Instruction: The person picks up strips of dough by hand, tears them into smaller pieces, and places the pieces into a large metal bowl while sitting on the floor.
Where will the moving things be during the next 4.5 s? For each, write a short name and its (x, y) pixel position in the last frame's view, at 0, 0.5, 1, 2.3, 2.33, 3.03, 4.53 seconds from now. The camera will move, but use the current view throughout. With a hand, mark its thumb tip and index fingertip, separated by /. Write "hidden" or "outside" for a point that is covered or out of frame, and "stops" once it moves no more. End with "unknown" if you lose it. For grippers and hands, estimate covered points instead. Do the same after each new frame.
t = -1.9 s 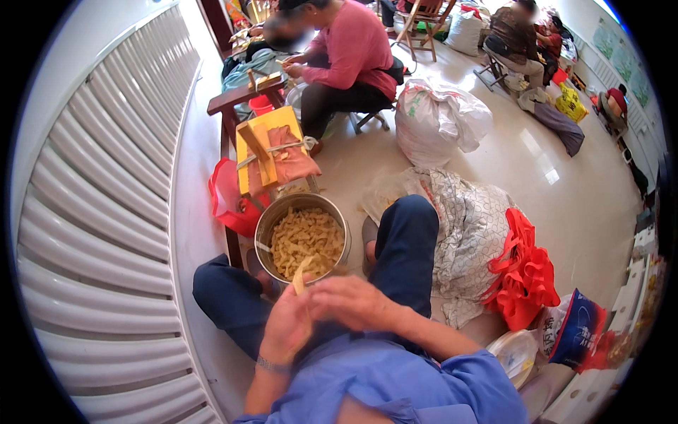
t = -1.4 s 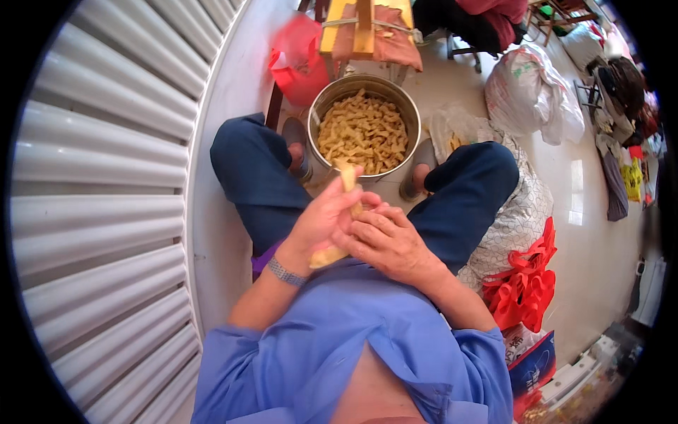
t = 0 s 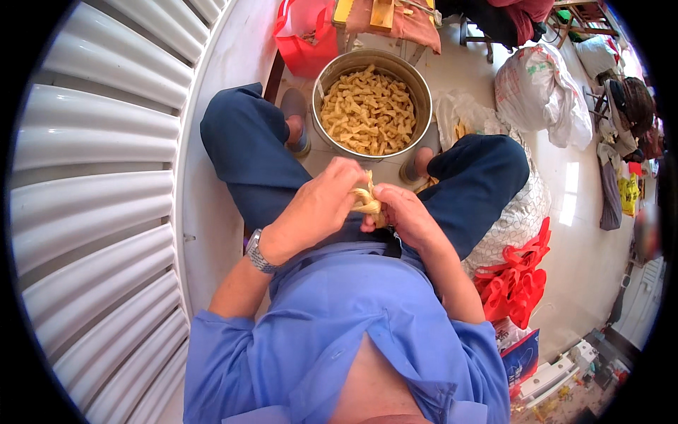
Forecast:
pale yellow dough strip: (368, 204) (367, 198) (371, 196) (354, 203) (360, 202) (338, 263) (370, 194)
left hand: (352, 193)/(361, 180) (361, 203)/(370, 194) (362, 198)/(375, 178) (345, 211)/(363, 186) (349, 208)/(367, 184) (311, 272)/(293, 268) (367, 189)/(379, 188)
right hand: (376, 186)/(366, 200) (374, 202)/(376, 199) (386, 186)/(371, 198) (371, 216)/(375, 206) (372, 215)/(377, 203) (370, 280)/(382, 267) (383, 212)/(380, 182)

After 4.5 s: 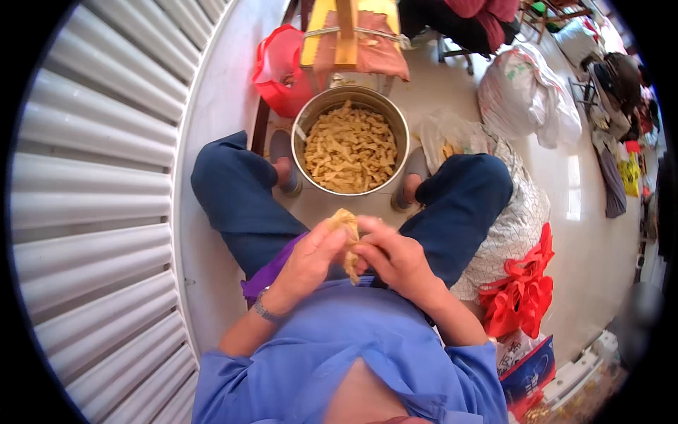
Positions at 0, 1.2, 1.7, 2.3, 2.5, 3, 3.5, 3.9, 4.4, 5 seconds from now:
pale yellow dough strip: (346, 235) (368, 234) (350, 242) (357, 244) (349, 255) (345, 254) (362, 234) (346, 233) (383, 225) (369, 243)
left hand: (342, 231)/(356, 228) (348, 250)/(360, 225) (345, 233)/(351, 227) (349, 258)/(357, 233) (346, 273)/(348, 248) (337, 257)/(329, 249) (356, 245)/(350, 244) (344, 226)/(335, 227) (365, 247)/(371, 234) (362, 253)/(368, 237)
right hand: (360, 251)/(354, 223) (365, 246)/(364, 236) (353, 253)/(356, 242) (354, 232)/(356, 226) (345, 249)/(348, 240) (354, 269)/(353, 258) (360, 237)/(368, 239) (345, 258)/(364, 248) (381, 229)/(382, 229) (378, 236)/(376, 258)

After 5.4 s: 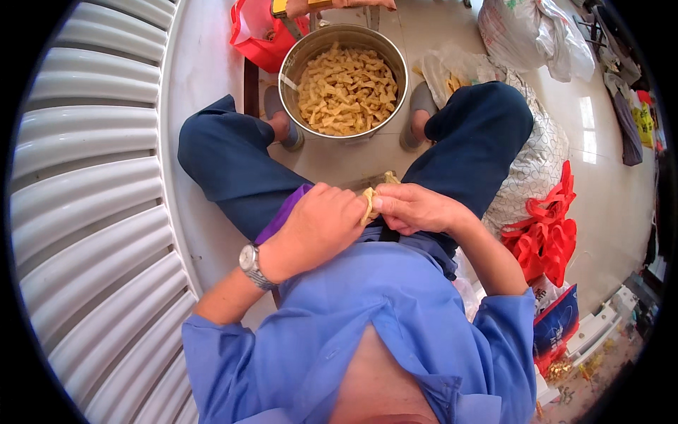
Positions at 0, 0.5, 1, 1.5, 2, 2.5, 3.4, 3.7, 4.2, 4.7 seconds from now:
pale yellow dough strip: (369, 205) (377, 217) (374, 215) (374, 185) (363, 183) (380, 172) (333, 19) outside (324, 2) outside
left hand: (357, 226)/(359, 214) (365, 239)/(358, 224) (338, 242)/(336, 222) (376, 191)/(373, 165) (349, 207)/(337, 214) (374, 235)/(373, 238) (305, 19)/(312, 26) outside (307, 2)/(302, 8) outside
right hand: (374, 200)/(376, 217) (386, 216)/(365, 207) (407, 205)/(394, 206) (389, 180)/(375, 182) (406, 166)/(394, 157) (367, 235)/(370, 214) (353, 27)/(356, 15) outside outside outside

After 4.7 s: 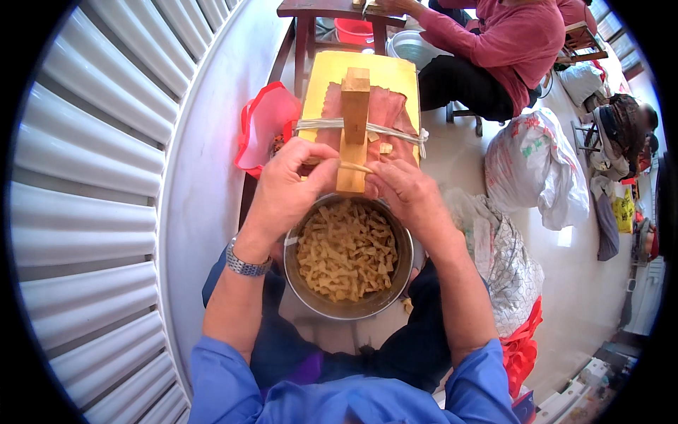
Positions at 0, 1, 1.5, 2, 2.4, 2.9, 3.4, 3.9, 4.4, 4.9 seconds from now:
pale yellow dough strip: (355, 166) (376, 216) (373, 227) (359, 235) (355, 255) (346, 235) (343, 246) (333, 253) (334, 296) (347, 273)
left hand: (336, 167)/(336, 161) (342, 223)/(357, 216) (372, 233)/(375, 235) (350, 252)/(355, 246) (338, 245)/(345, 234) (343, 247)/(357, 212) (331, 225)/(336, 214) (327, 263)/(338, 242) (331, 308)/(317, 305) (327, 274)/(316, 279)
right hand: (375, 182)/(374, 172) (331, 274)/(318, 261) (339, 291)/(330, 280) (363, 228)/(369, 229) (356, 236)/(350, 249) (357, 223)/(351, 230) (348, 226)/(332, 240) (337, 256)/(342, 249) (345, 300)/(352, 298) (364, 286)/(376, 285)

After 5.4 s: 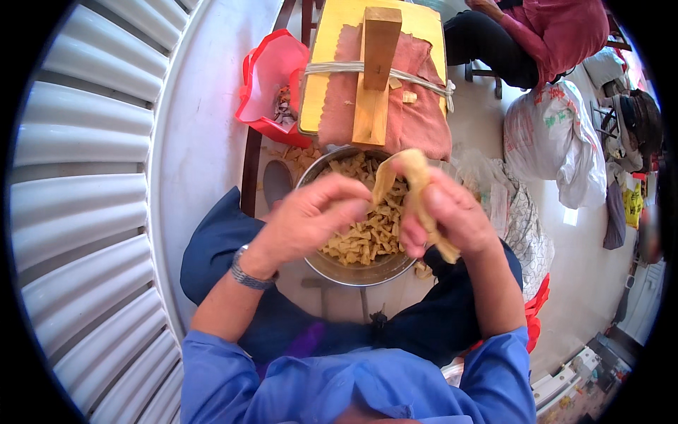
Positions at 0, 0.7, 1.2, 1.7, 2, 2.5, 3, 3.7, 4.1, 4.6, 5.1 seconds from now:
pale yellow dough strip: (415, 185) (362, 197) (365, 186) (382, 222) (386, 241) (378, 230) (377, 282) (380, 99) (384, 121) (375, 152) (367, 228)
left hand: (357, 209)/(365, 194) (360, 197)/(370, 196) (358, 194)/(357, 183) (368, 231)/(373, 219) (352, 257)/(342, 252) (371, 244)/(365, 243) (367, 291)/(345, 285) (355, 93)/(348, 90) (357, 132)/(350, 128) (364, 153)/(366, 142) (366, 235)/(346, 236)
right hand: (421, 192)/(383, 176) (370, 198)/(366, 183) (375, 203)/(376, 181) (384, 230)/(384, 230) (408, 246)/(406, 248) (384, 249)/(375, 211) (389, 288)/(401, 291) (405, 106)/(407, 105) (394, 127)/(393, 118) (387, 159)/(391, 150) (376, 232)/(392, 223)

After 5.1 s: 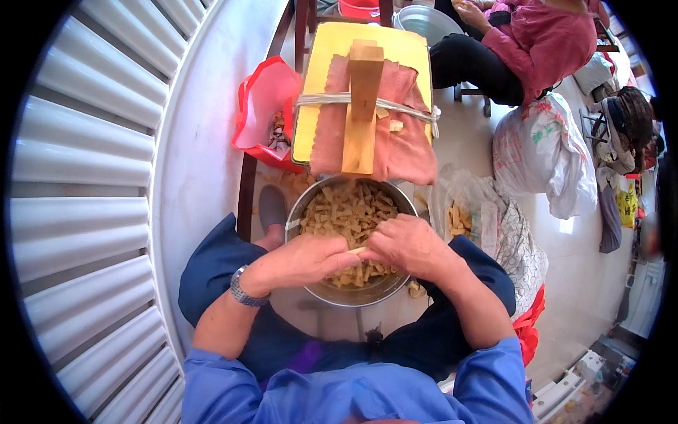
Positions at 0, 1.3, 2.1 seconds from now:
pale yellow dough strip: (358, 251) (366, 208) hidden
left hand: (357, 258)/(338, 260) (320, 171)/(323, 180) (271, 231)/(274, 232)
right hand: (367, 255)/(382, 246) (380, 210)/(376, 190) (526, 299)/(517, 292)

